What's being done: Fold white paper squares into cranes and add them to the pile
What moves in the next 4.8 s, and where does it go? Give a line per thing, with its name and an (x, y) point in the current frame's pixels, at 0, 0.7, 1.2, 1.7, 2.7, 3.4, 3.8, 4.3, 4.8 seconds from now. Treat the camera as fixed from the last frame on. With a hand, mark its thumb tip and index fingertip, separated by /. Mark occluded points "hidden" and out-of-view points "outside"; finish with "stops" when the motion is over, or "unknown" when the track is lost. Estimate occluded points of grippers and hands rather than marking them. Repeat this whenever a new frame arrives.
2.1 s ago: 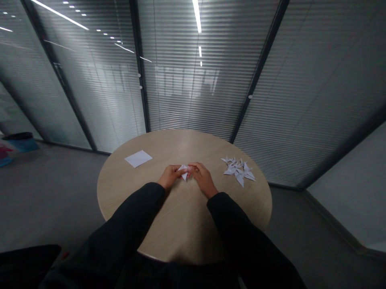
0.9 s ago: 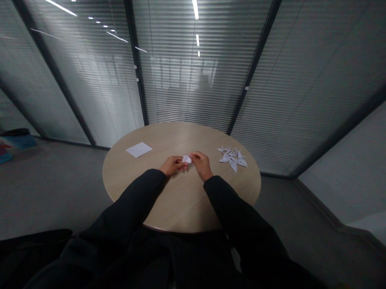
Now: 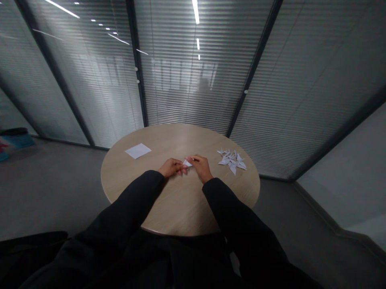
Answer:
partly folded white paper crane: (187, 163) (186, 158) (186, 159) (183, 164) (184, 162) (184, 159) (184, 158) (183, 162) (179, 162)
left hand: (189, 167)/(186, 172) (188, 163)/(184, 169) (187, 163)/(183, 169) (185, 161)/(183, 162) (188, 163)/(181, 166) (188, 167)/(184, 167) (188, 164)/(183, 166) (183, 157)/(183, 162) (180, 155)/(179, 162)
right hand: (186, 158)/(186, 159) (188, 157)/(188, 161) (187, 157)/(188, 159) (184, 162)/(184, 163) (187, 161)/(188, 165) (187, 158)/(188, 163) (187, 157)/(188, 161) (185, 159)/(186, 164) (178, 170)/(177, 160)

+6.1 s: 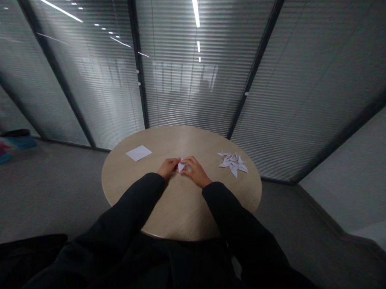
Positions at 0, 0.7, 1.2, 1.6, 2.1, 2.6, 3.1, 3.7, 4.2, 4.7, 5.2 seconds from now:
left hand: (183, 159)/(182, 165) (183, 159)/(179, 167) (183, 158)/(179, 167) (181, 157)/(178, 166) (183, 160)/(179, 168) (183, 160)/(181, 168) (185, 162)/(187, 162) (187, 164)/(184, 164) (188, 166)/(184, 167) (188, 170)/(185, 169) (187, 167)/(183, 164)
right hand: (180, 172)/(180, 163) (181, 171)/(179, 165) (183, 167)/(179, 165) (181, 168)/(178, 165) (181, 170)/(179, 167) (181, 169)/(181, 166) (188, 159)/(186, 161) (189, 159)/(189, 162) (185, 161)/(187, 162) (183, 165)/(186, 165) (186, 161)/(188, 162)

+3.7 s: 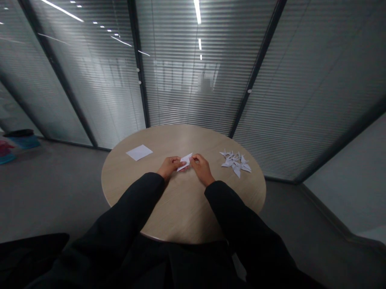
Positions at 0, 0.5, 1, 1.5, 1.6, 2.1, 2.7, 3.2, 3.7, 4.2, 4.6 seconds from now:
left hand: (188, 163)/(185, 164) (189, 165)/(185, 166) (189, 170)/(187, 168) (188, 167)/(184, 163) (187, 165)/(182, 160) (186, 162)/(181, 157) (186, 162)/(181, 158) (185, 161)/(179, 157) (178, 152)/(180, 157) (183, 159)/(178, 155) (183, 160)/(182, 161)
right hand: (191, 159)/(191, 162) (186, 161)/(188, 161) (184, 164)/(187, 164) (187, 161)/(189, 161) (187, 161)/(190, 160) (185, 163)/(185, 165) (186, 164)/(188, 167) (186, 163)/(188, 166) (190, 159)/(186, 158) (186, 163)/(182, 160) (181, 173)/(179, 165)

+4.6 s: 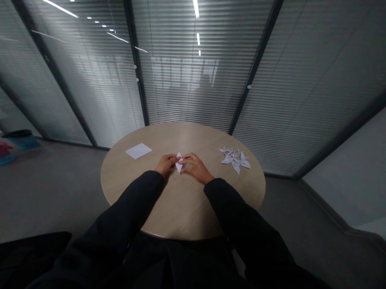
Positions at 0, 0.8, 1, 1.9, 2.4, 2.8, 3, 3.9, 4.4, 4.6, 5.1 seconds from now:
left hand: (182, 158)/(181, 159) (183, 155)/(182, 160) (183, 154)/(185, 160) (188, 165)/(185, 161) (188, 167)/(184, 161) (188, 163)/(185, 161) (185, 158)/(184, 158) (187, 164)/(181, 158) (186, 167)/(182, 158) (188, 166)/(181, 158) (186, 159)/(181, 159)
right hand: (181, 170)/(178, 163) (185, 159)/(184, 160) (187, 157)/(187, 160) (185, 159)/(188, 155) (186, 158)/(187, 158) (188, 156)/(188, 155) (188, 157)/(188, 156) (187, 158)/(187, 158) stops

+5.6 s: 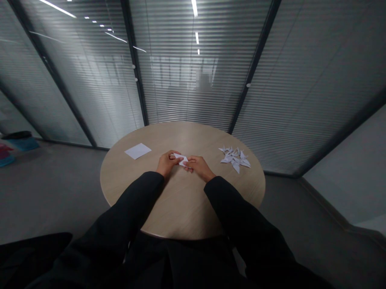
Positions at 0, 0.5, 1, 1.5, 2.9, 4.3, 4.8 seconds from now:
left hand: (184, 158)/(181, 156) (177, 149)/(173, 158) (171, 147)/(170, 158) (185, 159)/(181, 156) (186, 162)/(185, 161) (184, 157)/(185, 159) (185, 158)/(184, 159)

